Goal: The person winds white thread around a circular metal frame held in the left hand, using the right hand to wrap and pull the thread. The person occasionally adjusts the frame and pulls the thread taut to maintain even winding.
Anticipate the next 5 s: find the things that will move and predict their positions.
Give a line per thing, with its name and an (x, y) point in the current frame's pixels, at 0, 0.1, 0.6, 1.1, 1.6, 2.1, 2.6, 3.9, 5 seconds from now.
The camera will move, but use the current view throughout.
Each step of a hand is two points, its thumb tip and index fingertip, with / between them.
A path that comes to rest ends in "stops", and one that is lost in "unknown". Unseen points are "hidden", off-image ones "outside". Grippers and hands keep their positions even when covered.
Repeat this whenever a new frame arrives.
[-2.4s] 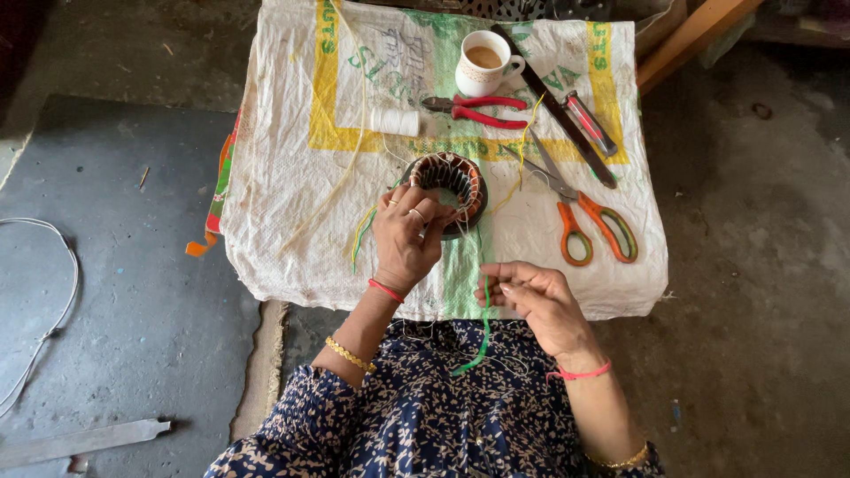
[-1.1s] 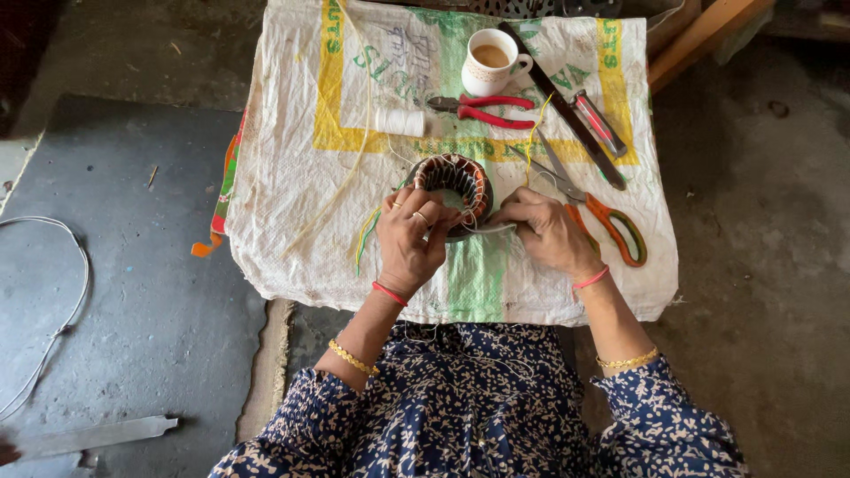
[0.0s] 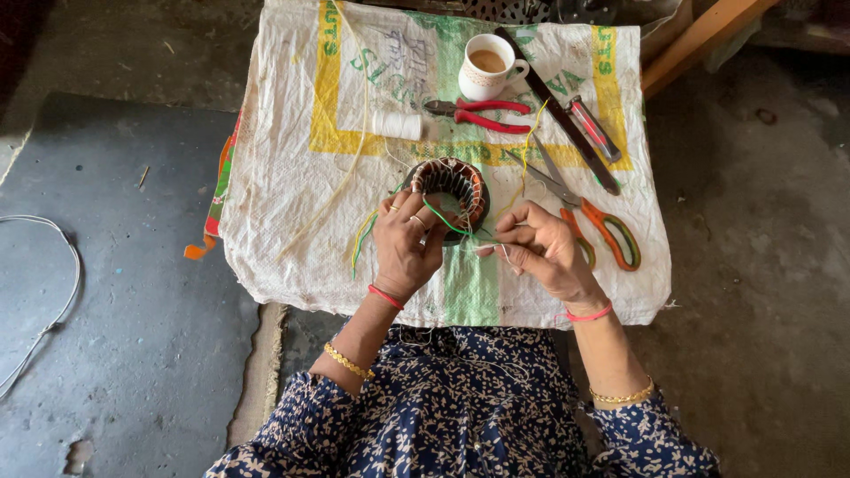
length of white thread: (497, 244) (498, 240) (495, 236) (512, 252) (537, 251) (477, 228) stops
green lead wire: (452, 223) (465, 241) (510, 240) (529, 255) (541, 250) (542, 219) (545, 203) (565, 200) (565, 200)
right hand: (505, 247)/(505, 236) (512, 248)/(518, 242) (528, 264)/(528, 259) (555, 278)/(561, 284) (585, 242)/(576, 246) (569, 150)/(567, 154) (558, 152)/(558, 156) (483, 235)/(485, 226) (472, 245)/(498, 218)

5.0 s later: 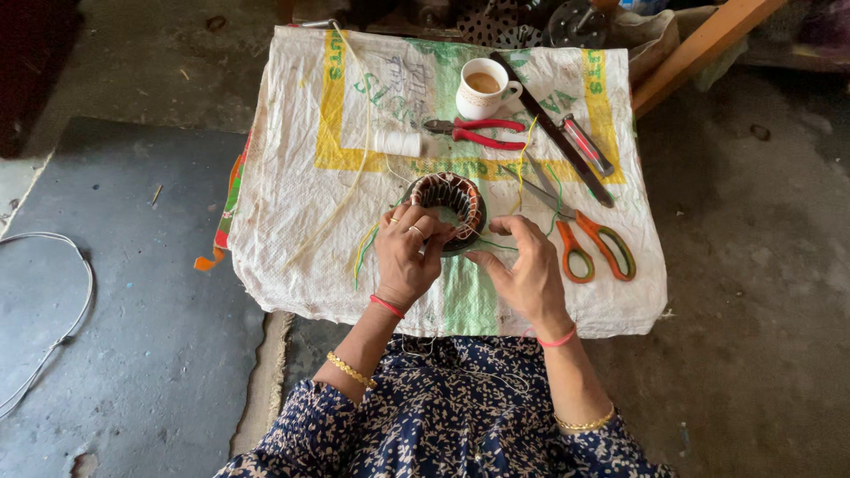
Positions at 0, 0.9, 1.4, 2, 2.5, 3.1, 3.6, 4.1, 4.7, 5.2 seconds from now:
circular metal stator with copper coils: (444, 212) (445, 210) (442, 210) (446, 211) (447, 210) (449, 207) (448, 211) (447, 198) (333, 155) (459, 212)
length of white thread: (470, 235) (480, 223) (473, 218) (476, 233) (478, 242) (488, 222) (482, 229) (481, 225) (395, 231) (471, 247)
left hand: (447, 233)/(441, 233) (450, 231)/(448, 224) (442, 240)/(463, 221) (453, 242)/(459, 227) (463, 241)/(459, 229) (465, 236)/(460, 227) (486, 243)/(468, 213) (468, 248)/(462, 220) (348, 213)/(350, 204) (452, 260)/(459, 230)
right hand: (471, 253)/(495, 227) (505, 191)/(501, 201) (495, 182)/(496, 194) (482, 220)/(490, 234) (501, 228)/(507, 245) (504, 177)/(512, 191) (505, 186)/(512, 201) (506, 187)/(511, 201) (467, 199)/(475, 224) (512, 235)/(512, 253)

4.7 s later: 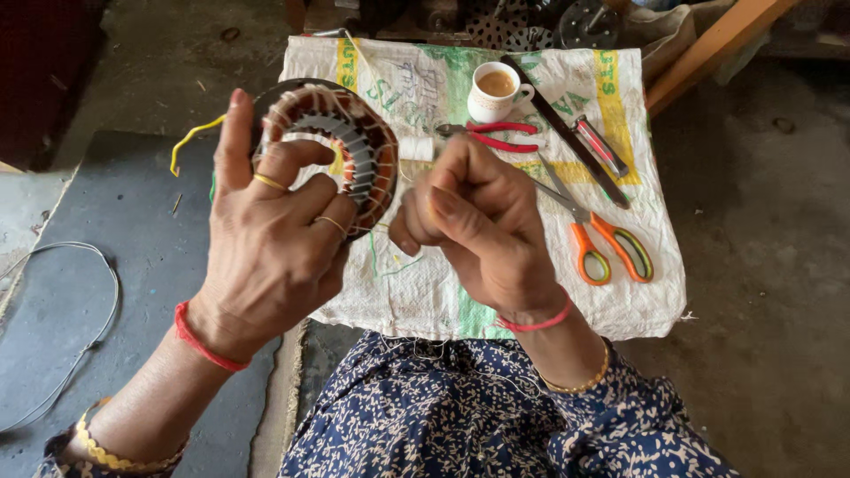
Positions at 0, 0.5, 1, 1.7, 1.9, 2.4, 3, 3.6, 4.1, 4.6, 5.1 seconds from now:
circular metal stator with copper coils: (323, 159) (454, 212) (456, 197) (453, 199) (451, 202) (450, 200) (450, 197) (451, 188) (444, 197) stops
length of white thread: (380, 228) (464, 244) (465, 238) (444, 247) (454, 241) (487, 224) (533, 223) (637, 236) (553, 206) (566, 274) (472, 254)
left hand: (340, 214)/(341, 206) (449, 259)/(455, 230) (456, 251)/(455, 217) (446, 234)/(448, 218) (449, 236)/(448, 217) (458, 226)/(449, 222) (455, 222)/(445, 215) (452, 190)/(447, 187) (452, 223)/(438, 217) (454, 223)/(442, 214) (451, 224)/(431, 217)
right hand: (446, 194)/(458, 219) (503, 231)/(504, 249) (496, 224)/(499, 240) (433, 274)/(445, 288) (453, 262)/(460, 277) (510, 186)/(508, 197) (635, 234)/(602, 246) outside/(804, 297) (636, 135)/(629, 152) (619, 267)/(622, 272) (529, 220)/(531, 212)

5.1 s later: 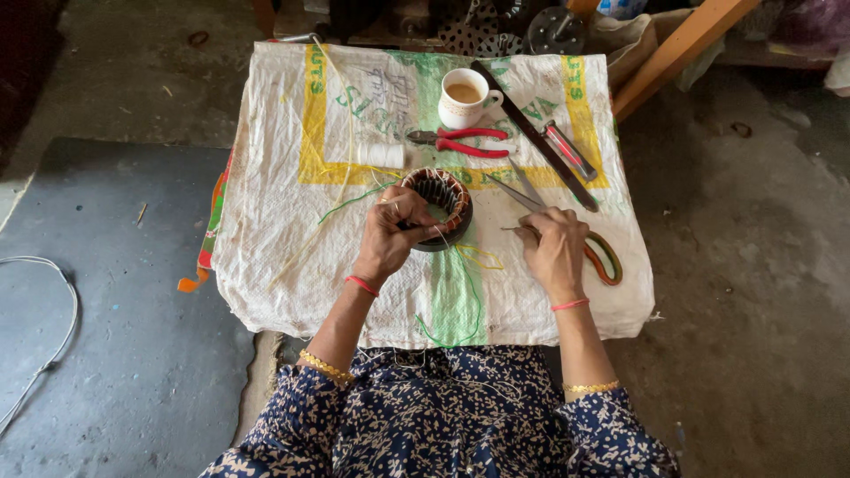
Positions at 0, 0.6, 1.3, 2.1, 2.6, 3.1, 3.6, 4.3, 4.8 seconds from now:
length of white thread: (462, 263) (456, 251) (448, 241) (446, 236) (446, 236) (540, 193) (455, 233) (450, 232) (455, 253)
right hand: (519, 228)/(521, 220) (488, 249)/(495, 249) (456, 245)/(463, 247) (461, 232)/(439, 206) (452, 234)/(438, 217) (646, 176)/(670, 137) (444, 259)/(473, 206) (432, 277)/(456, 230) (458, 269)/(460, 250)

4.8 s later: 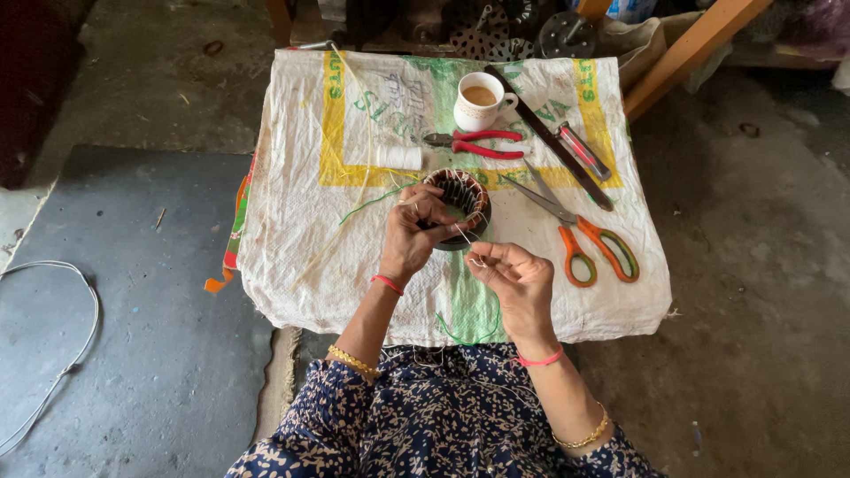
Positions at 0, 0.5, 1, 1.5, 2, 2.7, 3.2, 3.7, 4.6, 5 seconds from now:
length of white thread: (473, 250) (566, 214) (611, 228) (474, 241) (486, 237) (495, 214) (498, 246) (493, 244) (590, 210) (483, 225)
right hand: (476, 265)/(477, 247) (686, 206)/(668, 221) (763, 208)/(769, 217) (467, 257)/(480, 250) (501, 249)/(503, 248) (526, 212)/(529, 214) (525, 264)/(528, 258) (522, 248)/(513, 229) (691, 207)/(696, 213) (493, 232)/(504, 210)

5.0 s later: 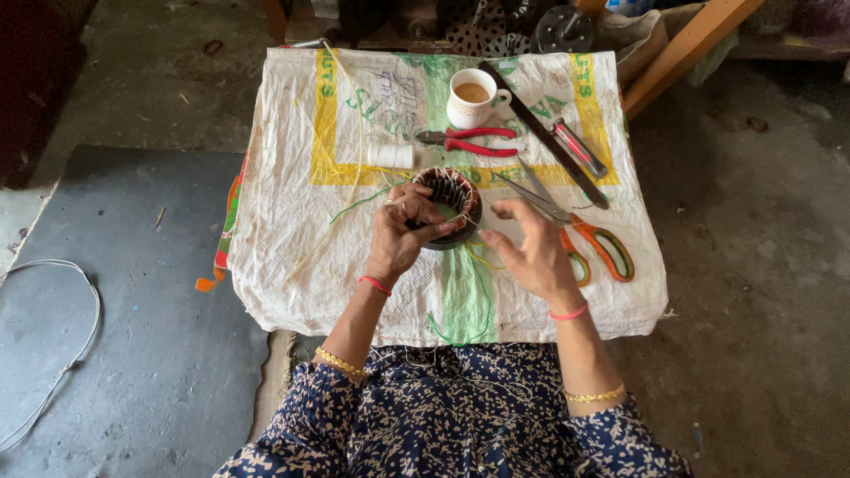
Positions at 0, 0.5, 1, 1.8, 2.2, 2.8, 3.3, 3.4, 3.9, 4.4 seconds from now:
length of white thread: (474, 226) (456, 234) (450, 226) (454, 241) (456, 247) (470, 230) (469, 230) (467, 232) (456, 243) (504, 214)
left hand: (451, 231)/(438, 223) (450, 231)/(438, 221) (461, 244)/(450, 220) (454, 245)/(455, 227) stops
right hand: (484, 233)/(495, 210) (458, 244)/(463, 246) (470, 179)/(462, 198) (433, 263)/(438, 271) (436, 283)/(438, 286) (506, 197)/(500, 215) (505, 203)/(496, 223) (498, 212)/(489, 231) (454, 257)/(451, 272) (546, 206)/(532, 206)

